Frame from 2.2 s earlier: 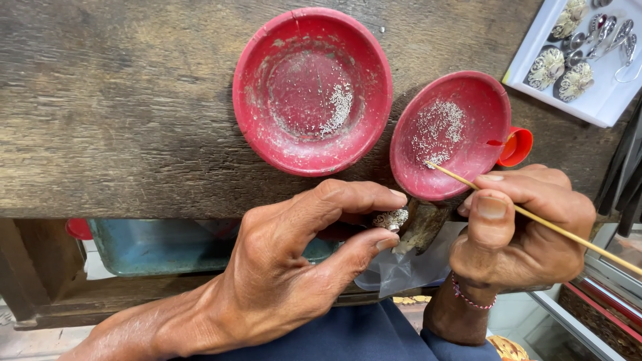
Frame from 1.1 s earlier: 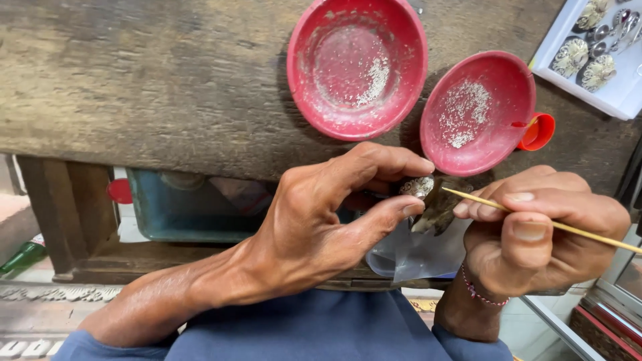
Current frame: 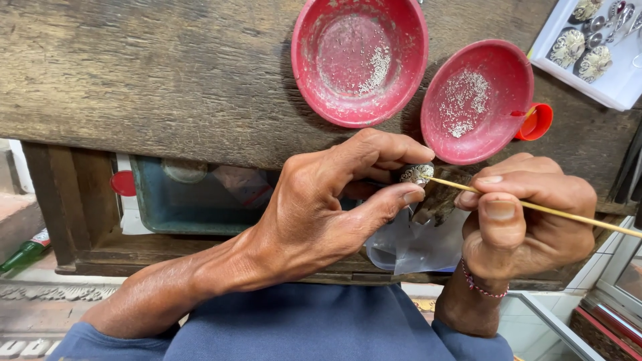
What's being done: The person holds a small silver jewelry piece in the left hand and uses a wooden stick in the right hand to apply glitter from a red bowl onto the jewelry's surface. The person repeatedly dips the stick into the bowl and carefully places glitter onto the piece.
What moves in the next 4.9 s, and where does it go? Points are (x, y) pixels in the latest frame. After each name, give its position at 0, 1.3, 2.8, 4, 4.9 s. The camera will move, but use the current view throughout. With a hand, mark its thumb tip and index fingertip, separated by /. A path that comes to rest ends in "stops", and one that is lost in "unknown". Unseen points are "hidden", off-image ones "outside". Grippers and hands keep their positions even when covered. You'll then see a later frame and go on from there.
thin wooden stick: (542, 209) (542, 210) (557, 219) outside (636, 189)
right hand: (498, 188)/(497, 183) (499, 189)/(492, 185) (516, 193)/(515, 185) (617, 150)/(605, 154) (627, 153)/(576, 159)

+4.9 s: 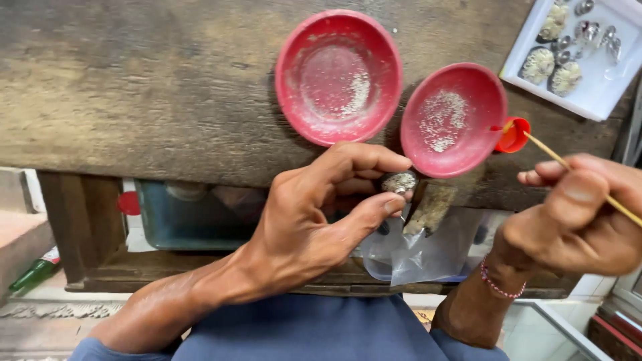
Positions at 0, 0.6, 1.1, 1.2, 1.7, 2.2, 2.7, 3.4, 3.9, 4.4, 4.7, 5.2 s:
thin wooden stick: (608, 199) (526, 251) (524, 249) (525, 250) (521, 252) (521, 251) (520, 250) (517, 249) (516, 248) (516, 246) stops
right hand: (594, 165)/(553, 170) (478, 216)/(475, 205) (471, 215)/(475, 204) (472, 216)/(474, 203) (469, 222)/(474, 207) (468, 220)/(473, 207) (466, 221)/(468, 205) (462, 215)/(464, 204) (469, 217)/(462, 207) (469, 211)/(460, 207) (470, 214)/(457, 209) (469, 210)/(464, 202)

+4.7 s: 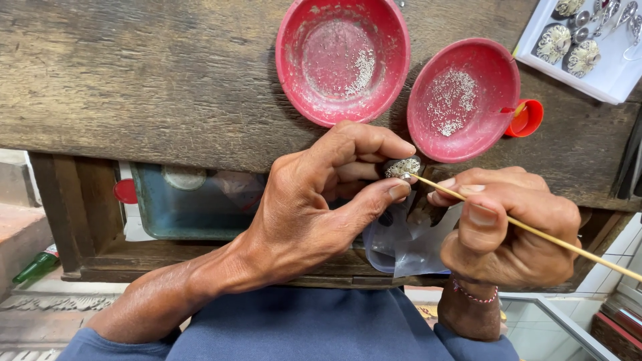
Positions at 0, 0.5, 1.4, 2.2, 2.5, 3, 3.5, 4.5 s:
thin wooden stick: (529, 229) (529, 225) (563, 196) (559, 190) (565, 196) (545, 209) (544, 202) (540, 202)
right hand: (480, 197)/(465, 194) (478, 192)/(473, 186) (516, 155)/(502, 155) (504, 150)/(499, 151) (509, 154)/(498, 155) (508, 186)/(491, 183) (496, 173)/(477, 180) (489, 172)/(473, 180)

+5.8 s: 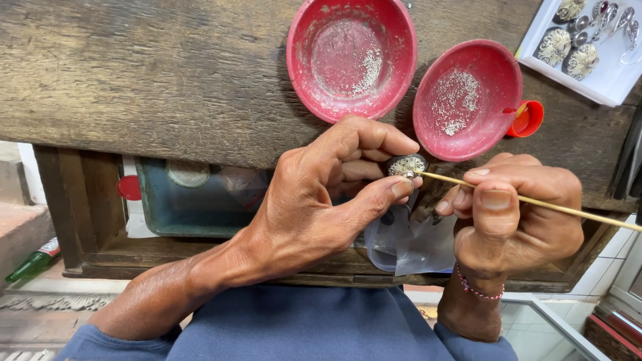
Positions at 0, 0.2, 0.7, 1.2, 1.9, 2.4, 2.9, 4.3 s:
thin wooden stick: (539, 203) (538, 201) (560, 204) (570, 187) (555, 181) (561, 185) (542, 197) (538, 196)
right hand: (496, 175)/(480, 180) (495, 175)/(479, 180) (531, 176)/(509, 172) (521, 148)/(509, 151) (512, 144)/(499, 147) (517, 150)/(499, 155) (518, 174)/(506, 179) (493, 172)/(477, 174)

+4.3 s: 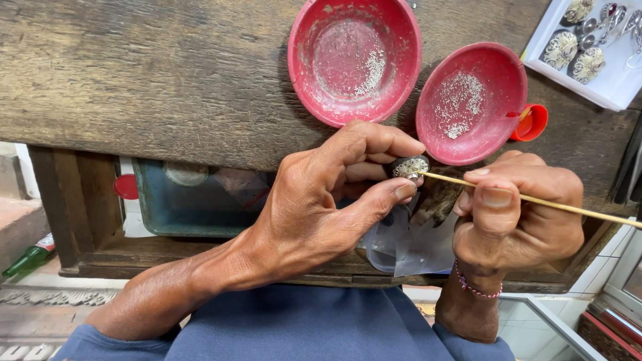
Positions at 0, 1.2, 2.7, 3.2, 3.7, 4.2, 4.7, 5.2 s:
thin wooden stick: (541, 202) (538, 208) (533, 214) stops
right hand: (495, 177)/(479, 178) (496, 184)/(480, 178) (490, 192)/(480, 182) stops

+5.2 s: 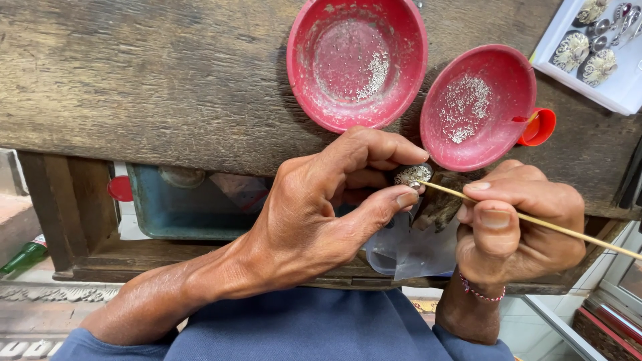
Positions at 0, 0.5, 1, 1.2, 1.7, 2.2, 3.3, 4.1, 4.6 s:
small ornate silver jewelry piece: (412, 176) (413, 176) (415, 183) (417, 186) (420, 190) (423, 180) stops
thin wooden stick: (537, 221) (539, 219) (552, 223) (552, 222) (560, 214) outside outside (556, 236) (555, 236)
left hand: (413, 196)/(419, 157) (412, 197)/(418, 159) (416, 202)/(423, 164) (420, 208)/(425, 169) (420, 211)/(427, 171) (418, 204)/(424, 164) stops
right hand: (493, 201)/(479, 188) (500, 200)/(485, 190) (511, 207)/(495, 189) (510, 204)/(487, 186) (511, 188)/(491, 181) (629, 161)/(606, 162) (607, 146)/(587, 148) (520, 207)/(500, 198) (505, 202)/(490, 195)

